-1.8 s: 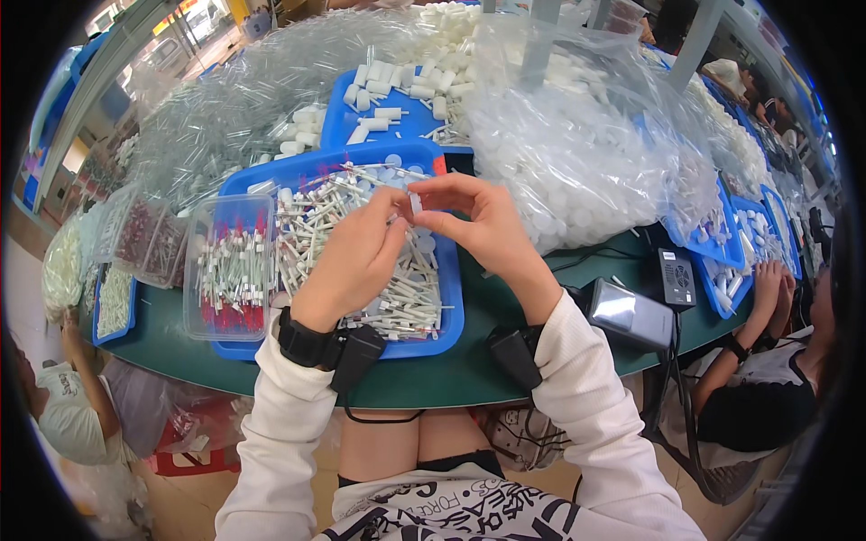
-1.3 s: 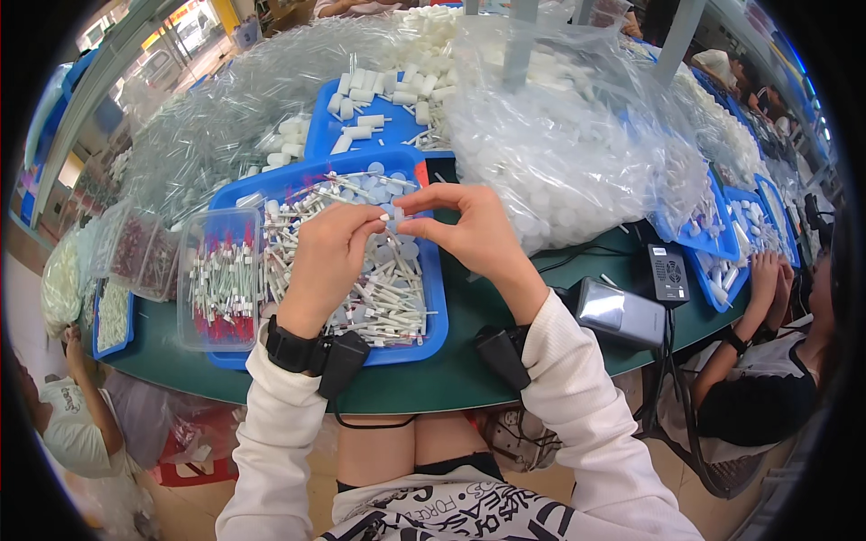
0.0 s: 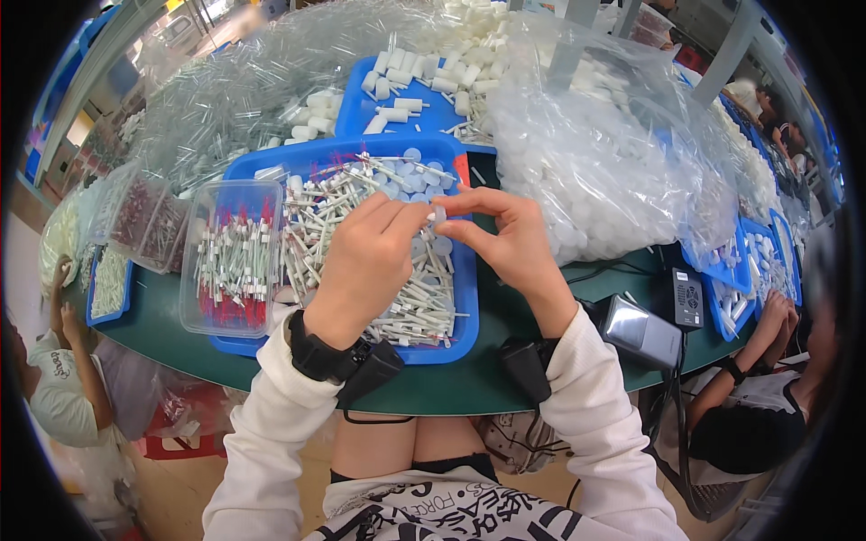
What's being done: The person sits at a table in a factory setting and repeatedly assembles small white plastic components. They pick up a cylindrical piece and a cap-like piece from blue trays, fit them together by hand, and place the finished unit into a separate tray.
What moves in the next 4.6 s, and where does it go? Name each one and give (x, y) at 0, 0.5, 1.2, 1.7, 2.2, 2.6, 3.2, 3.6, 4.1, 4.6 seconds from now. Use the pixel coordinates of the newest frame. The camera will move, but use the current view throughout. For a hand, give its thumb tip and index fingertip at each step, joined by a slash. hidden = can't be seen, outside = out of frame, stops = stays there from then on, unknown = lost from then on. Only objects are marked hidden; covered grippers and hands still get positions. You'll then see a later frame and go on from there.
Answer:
translucent round plastic cap: (437, 214) (462, 192) hidden hidden hidden hidden hidden hidden hidden hidden
thin white plastic stem: (429, 216) (436, 196) hidden hidden hidden hidden hidden hidden hidden hidden
translucent round plastic cap: hidden hidden hidden hidden hidden (441, 242) (446, 190) (450, 191) (449, 196) (438, 205)
left hand: (404, 229)/(424, 214) (415, 203)/(423, 184) (369, 207)/(374, 197) (369, 205)/(371, 194) (390, 214)/(393, 200) (367, 181)/(369, 156) (390, 179)/(425, 191) (417, 195)/(441, 221) (425, 205)/(441, 217) (416, 225)/(420, 209)
right hand: (443, 229)/(440, 204) (466, 204)/(465, 180) (723, 194)/(728, 191) (508, 196)/(512, 184) (435, 225)/(441, 221) (450, 240)/(456, 228) (452, 209)/(453, 191) (459, 190)/(445, 171) (455, 195)/(439, 181) (439, 218)/(440, 191)

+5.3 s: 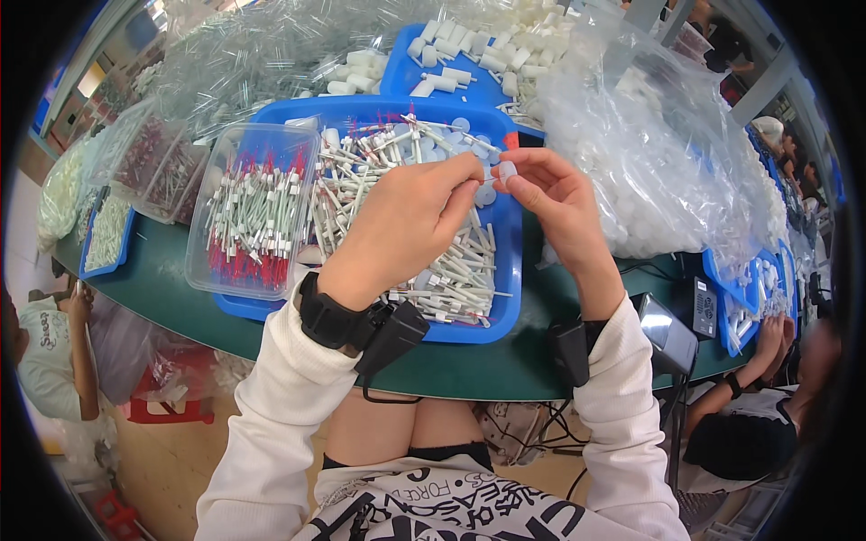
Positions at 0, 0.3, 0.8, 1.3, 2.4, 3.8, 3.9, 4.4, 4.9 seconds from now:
translucent round plastic cap: (507, 170) (497, 177) (514, 198) (554, 244) (751, 238) hidden hidden hidden hidden
thin white plastic stem: (491, 170) (488, 183) (500, 198) (516, 244) hidden hidden hidden hidden hidden
thin white plastic stem: hidden hidden hidden hidden hidden hidden hidden (480, 176) (441, 173)
left hand: (466, 188)/(473, 181) (470, 189)/(472, 184) (483, 197)/(497, 187) (496, 240)/(517, 234) (398, 195)/(404, 173) (442, 151)/(443, 153) (443, 152)/(449, 153) (482, 172)/(492, 171) (474, 183)/(468, 169)
right hand: (509, 182)/(503, 158) (500, 194)/(495, 165) (515, 219)/(518, 185) (556, 267)/(558, 236) (749, 240)/(750, 236) (474, 203)/(474, 191) (477, 200)/(477, 190) (522, 163)/(512, 144) (526, 157)/(508, 144)

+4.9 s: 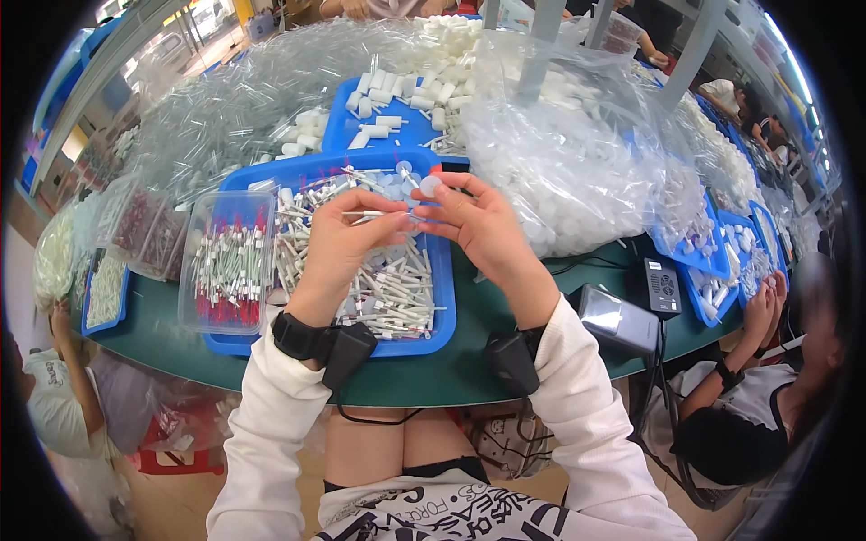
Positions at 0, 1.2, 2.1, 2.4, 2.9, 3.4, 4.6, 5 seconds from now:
translucent round plastic cap: (430, 187) (424, 206) (424, 212) (421, 218) (425, 211) hidden hidden hidden
thin white plastic stem: (372, 214) (413, 208) (411, 215) (410, 219) (415, 215) hidden hidden hidden
left hand: (400, 217)/(396, 206) (404, 211)/(408, 206) (396, 221)/(402, 215) (395, 228)/(404, 219) (400, 226)/(408, 206) (330, 275)/(330, 255) (311, 237)/(303, 240) (367, 225)/(384, 196)
right hand: (442, 185)/(430, 177) (425, 221)/(423, 194) (424, 228)/(424, 204) (422, 232)/(423, 214) (426, 229)/(428, 209) (747, 204)/(748, 201) (413, 232)/(419, 224) (406, 246)/(411, 237)

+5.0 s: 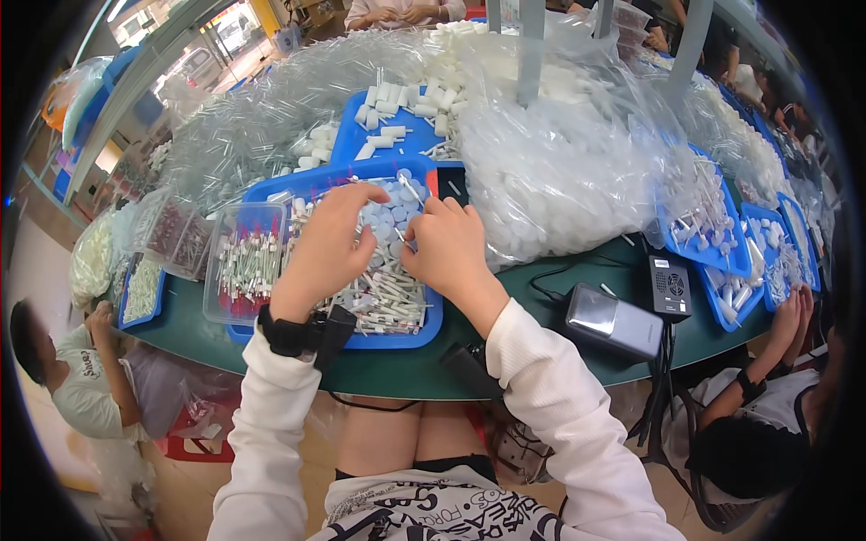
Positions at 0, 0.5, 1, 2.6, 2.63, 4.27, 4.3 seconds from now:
translucent round plastic cap: hidden hidden hidden (428, 202) (428, 202) (408, 221) (408, 220)
left hand: (364, 229)/(378, 202) (378, 235)/(397, 207) (390, 224)/(396, 227) (395, 236)/(399, 218) (396, 239)/(404, 218) (390, 238)/(398, 214) (390, 238)/(398, 212)
right hand: (409, 248)/(414, 240) (424, 205)/(417, 205) (430, 250)/(423, 233) (438, 191)/(418, 185) (435, 193)/(416, 188) (411, 236)/(407, 209) (411, 236)/(408, 209)

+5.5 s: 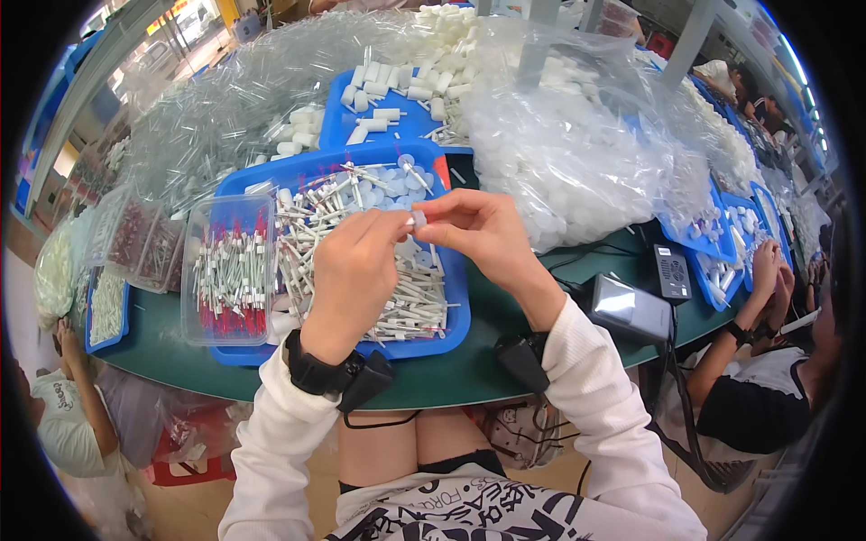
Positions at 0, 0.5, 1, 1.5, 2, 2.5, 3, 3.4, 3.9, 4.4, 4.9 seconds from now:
translucent round plastic cap: hidden hidden hidden hidden hidden (423, 227) (434, 201) (431, 201) (426, 223) (441, 186) (423, 208)
thin white plastic stem: hidden hidden hidden hidden hidden hidden hidden (371, 189) (402, 228) (406, 220) (411, 212)
left hand: (390, 236)/(405, 222) (474, 242)/(477, 180) (387, 283)/(388, 270) (389, 274)/(387, 262) (393, 244)/(401, 220) (365, 242)/(374, 226) (386, 213)/(385, 204) (377, 192)/(377, 192) (392, 235)/(405, 211) (391, 214)/(402, 212) (403, 227)/(407, 221)
right hand: (422, 230)/(418, 211) (644, 190)/(641, 143) (707, 191)/(713, 180) (649, 283)/(650, 264) (435, 258)/(427, 246) (423, 236)/(420, 221) (431, 209)/(422, 190) (439, 197)/(413, 192) (431, 215)/(413, 215) (446, 194)/(436, 173) (428, 223)/(418, 193)

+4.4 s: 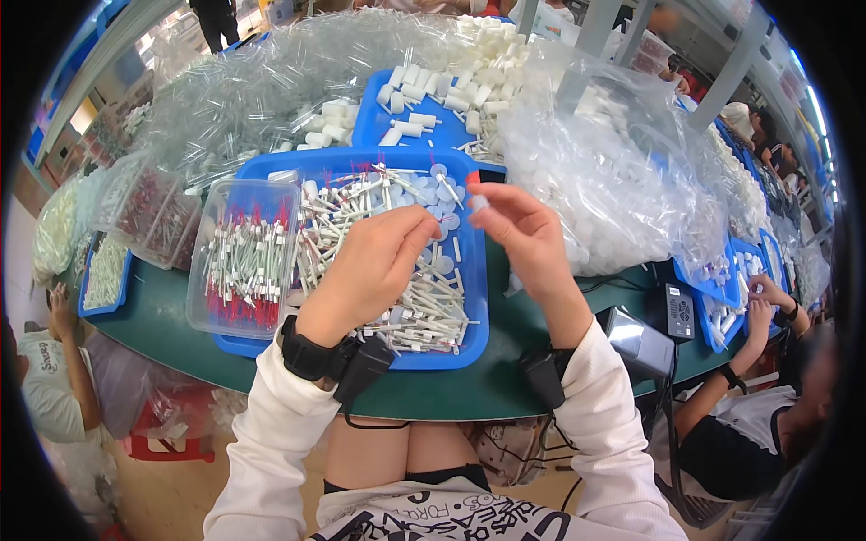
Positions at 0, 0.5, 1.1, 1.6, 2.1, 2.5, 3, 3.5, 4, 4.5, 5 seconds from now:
translucent round plastic cap: (478, 204) (458, 223) (449, 230) (453, 229) (452, 240) (469, 234) (656, 232) hidden hidden hidden hidden
thin white plastic stem: (439, 233) (445, 226) (432, 236) (440, 232) (444, 242) (456, 238) hidden hidden hidden hidden hidden
thin white plastic stem: (448, 188) (448, 188) (448, 188) (448, 188) (448, 188) (448, 188) hidden hidden hidden (386, 185) (420, 215)
left hand: (426, 226)/(435, 224) (436, 240)/(440, 234) (427, 243)/(434, 210) (425, 240)/(429, 234) (413, 253)/(434, 239) (435, 242)/(447, 235) (456, 195)/(470, 165) (431, 179)/(441, 179) (415, 144)/(420, 132) (416, 184)/(423, 170) (423, 212)/(441, 198)
right hand: (482, 214)/(474, 190) (461, 240)/(455, 208) (454, 247)/(455, 219) (457, 245)/(456, 220) (453, 254)/(452, 232) (468, 249)/(467, 229) (659, 246)/(655, 221) (710, 223)/(720, 217) (705, 260)/(707, 239) (439, 243)/(442, 237) (450, 272)/(443, 254)

